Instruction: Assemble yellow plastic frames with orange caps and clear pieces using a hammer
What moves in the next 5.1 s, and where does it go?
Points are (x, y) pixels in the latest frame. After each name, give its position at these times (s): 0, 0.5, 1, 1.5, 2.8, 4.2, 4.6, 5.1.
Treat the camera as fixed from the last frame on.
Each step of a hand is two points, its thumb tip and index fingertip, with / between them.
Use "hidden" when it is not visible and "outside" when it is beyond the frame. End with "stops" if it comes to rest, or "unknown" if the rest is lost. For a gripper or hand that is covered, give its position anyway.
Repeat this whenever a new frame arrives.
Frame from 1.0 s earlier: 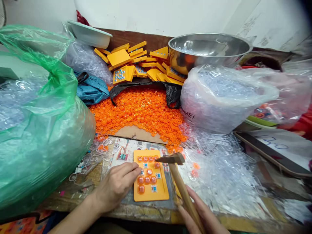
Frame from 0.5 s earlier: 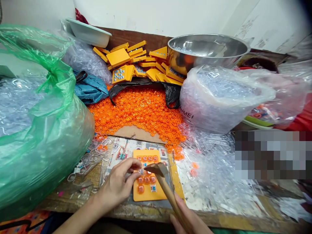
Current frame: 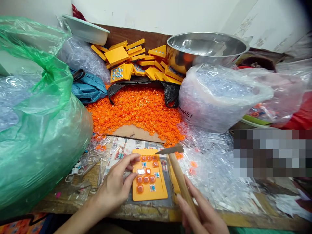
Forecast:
wooden-handled hammer: (180, 179) (168, 157) (165, 144) stops
yellow frame with orange caps: (149, 175) (150, 177) (152, 181) (151, 178) (157, 174) (154, 170) (150, 166) (152, 163)
clear oblong plastic cover: hidden hidden hidden (151, 167) (156, 168) (152, 159) (147, 159) (148, 156)
left hand: (134, 169)/(138, 157) (147, 159)/(137, 144) (150, 165)/(133, 147) (145, 160)/(135, 146) (162, 182)/(154, 160) (158, 176)/(150, 156) (162, 181)/(148, 160) (164, 176)/(149, 157)
right hand: (178, 190)/(178, 171) (168, 172)/(159, 159) (189, 168)/(182, 161) (160, 175)/(146, 166) (163, 162)/(171, 147) (170, 189)/(161, 193) (166, 186)/(170, 163) (182, 152)/(183, 135)

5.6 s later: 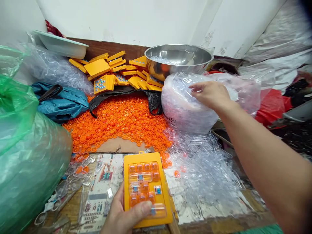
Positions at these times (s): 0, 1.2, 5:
clear oblong plastic cover: (141, 177) (140, 186) hidden
left hand: (150, 199)/(141, 171) (151, 200)/(140, 184) (119, 87)/(110, 80)
right hand: (202, 76)/(191, 86) (157, 197)/(159, 192) unknown

